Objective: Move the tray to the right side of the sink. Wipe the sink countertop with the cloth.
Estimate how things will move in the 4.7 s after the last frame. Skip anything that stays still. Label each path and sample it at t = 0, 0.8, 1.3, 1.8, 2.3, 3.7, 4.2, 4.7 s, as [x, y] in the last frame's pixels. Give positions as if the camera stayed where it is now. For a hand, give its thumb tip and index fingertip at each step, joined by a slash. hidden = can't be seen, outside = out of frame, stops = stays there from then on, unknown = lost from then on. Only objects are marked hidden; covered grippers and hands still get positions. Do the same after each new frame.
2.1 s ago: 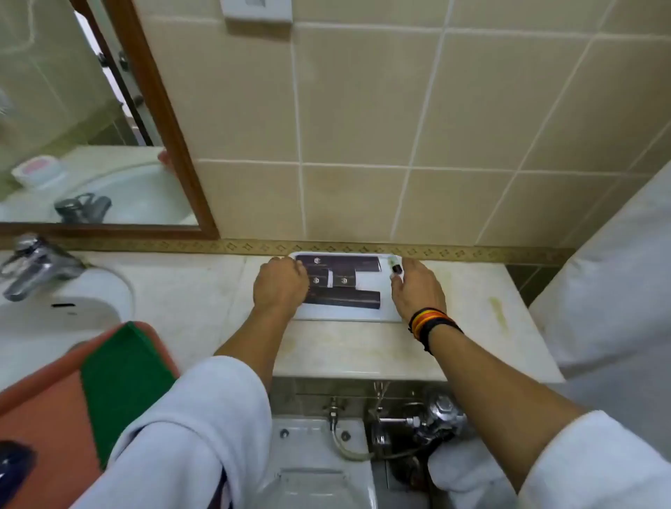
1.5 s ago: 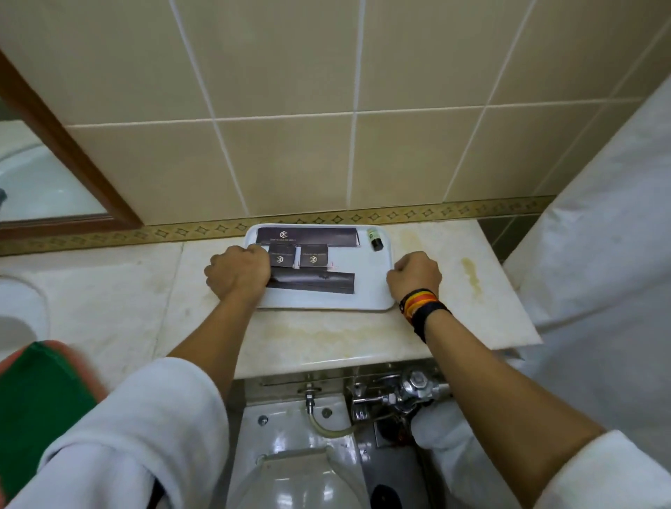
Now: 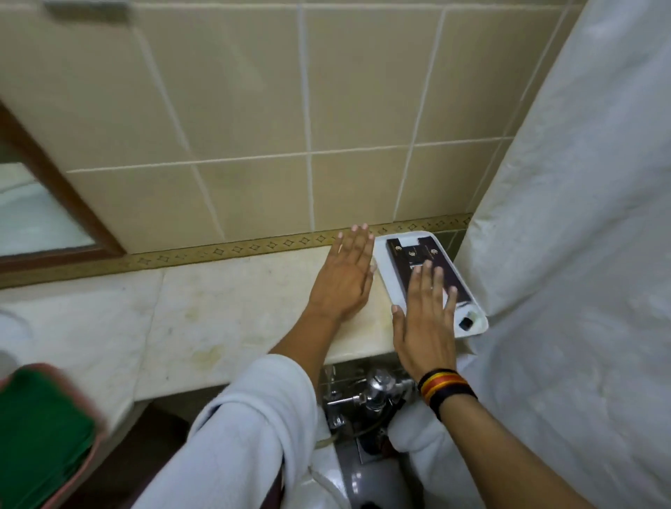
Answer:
green cloth: [38, 436] [27, 419] [28, 397] [257, 311] [274, 326] [347, 277] [295, 298] [136, 317]
left hand: [371, 265]/[369, 234] outside outside [227, 309]/[223, 291] [206, 335]/[202, 306] [273, 317]/[272, 292] [298, 271]/[284, 255] [133, 294]/[116, 283]
right hand: [402, 306]/[423, 271] [3, 485]/[35, 432] [20, 447]/[26, 449] [257, 350]/[259, 348] [242, 320]/[251, 293] [325, 256]/[344, 244] [318, 270]/[319, 262] [311, 267]/[313, 261]

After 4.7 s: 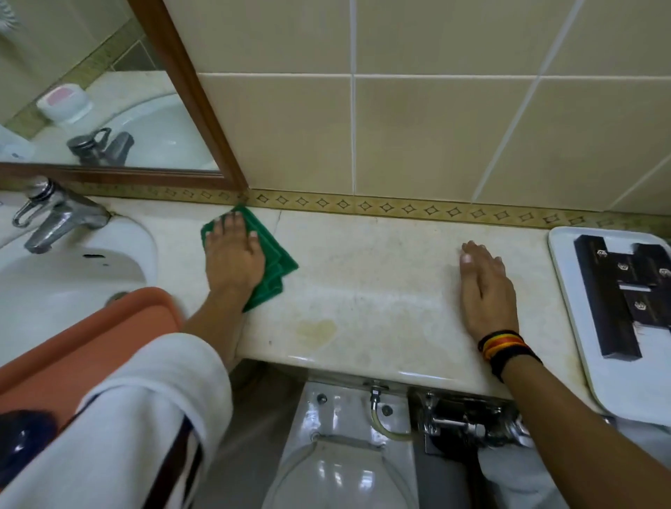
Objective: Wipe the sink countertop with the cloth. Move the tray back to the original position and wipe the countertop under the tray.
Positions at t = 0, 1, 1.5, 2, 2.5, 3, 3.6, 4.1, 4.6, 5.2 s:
white tray with toiletries: [631, 315] [631, 315] [631, 315] [657, 328] [614, 322] [406, 267] [398, 271] stops
green cloth: [247, 258] [346, 338] [257, 285] [242, 271] [239, 271] [240, 270] [247, 278] [245, 274] [549, 358] [539, 303]
left hand: [250, 236]/[234, 218] [357, 317]/[334, 285] [264, 261]/[243, 239] [257, 254]/[232, 237] [254, 258]/[230, 239] [254, 257]/[230, 237] [214, 248]/[207, 234] [219, 230]/[225, 218] [527, 293]/[535, 273] [464, 373]/[493, 339]
right hand: [468, 257]/[465, 245] [457, 266]/[457, 253] [542, 363]/[524, 371] [646, 419]/[642, 428] [653, 431]/[650, 430] [497, 303]/[504, 302] [287, 310]/[307, 322] [258, 306]/[270, 306] [557, 393]/[579, 405] [517, 282]/[522, 253]

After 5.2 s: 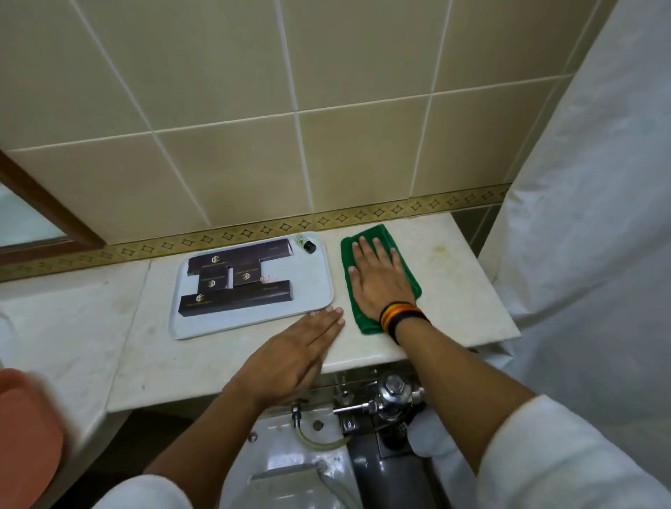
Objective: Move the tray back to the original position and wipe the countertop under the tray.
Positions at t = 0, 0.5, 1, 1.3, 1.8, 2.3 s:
green cloth: [379, 278] [467, 301] [415, 317] [420, 266] [397, 319] [124, 366]
left hand: [322, 352]/[340, 316] [328, 348]/[344, 315] [327, 348]/[344, 315] [327, 347]/[343, 314] [386, 337]/[365, 338] [105, 411]/[92, 409]
right hand: [355, 266]/[359, 242] [441, 283]/[455, 263] [385, 307]/[386, 279] [392, 252]/[403, 232] [379, 288]/[399, 271] [88, 325]/[106, 303]

